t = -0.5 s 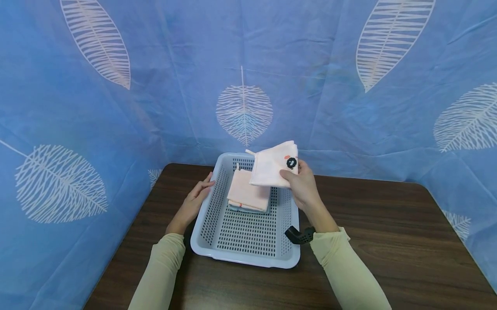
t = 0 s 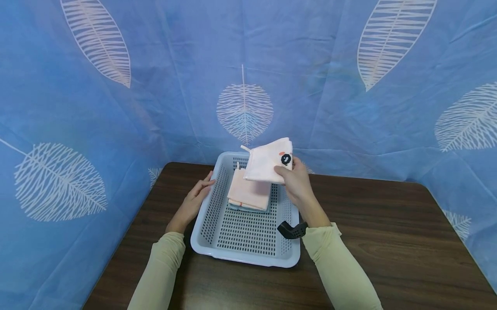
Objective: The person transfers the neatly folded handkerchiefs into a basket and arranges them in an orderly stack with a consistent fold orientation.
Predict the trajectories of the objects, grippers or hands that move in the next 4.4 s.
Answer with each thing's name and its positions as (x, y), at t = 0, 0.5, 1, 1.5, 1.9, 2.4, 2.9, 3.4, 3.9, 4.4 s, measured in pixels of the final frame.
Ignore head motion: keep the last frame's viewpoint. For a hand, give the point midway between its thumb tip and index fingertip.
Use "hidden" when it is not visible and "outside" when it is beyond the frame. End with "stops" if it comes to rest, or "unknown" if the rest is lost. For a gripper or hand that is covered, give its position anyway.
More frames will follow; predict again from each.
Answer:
folded pale pink handkerchief with black patch: (269, 162) (258, 165) (253, 169) (251, 172) (248, 174) (248, 178) (248, 182) stops
right hand: (286, 160) (275, 163) (270, 167) (265, 171) (262, 174) (261, 176) (271, 178) (268, 179) (270, 176) (279, 175)

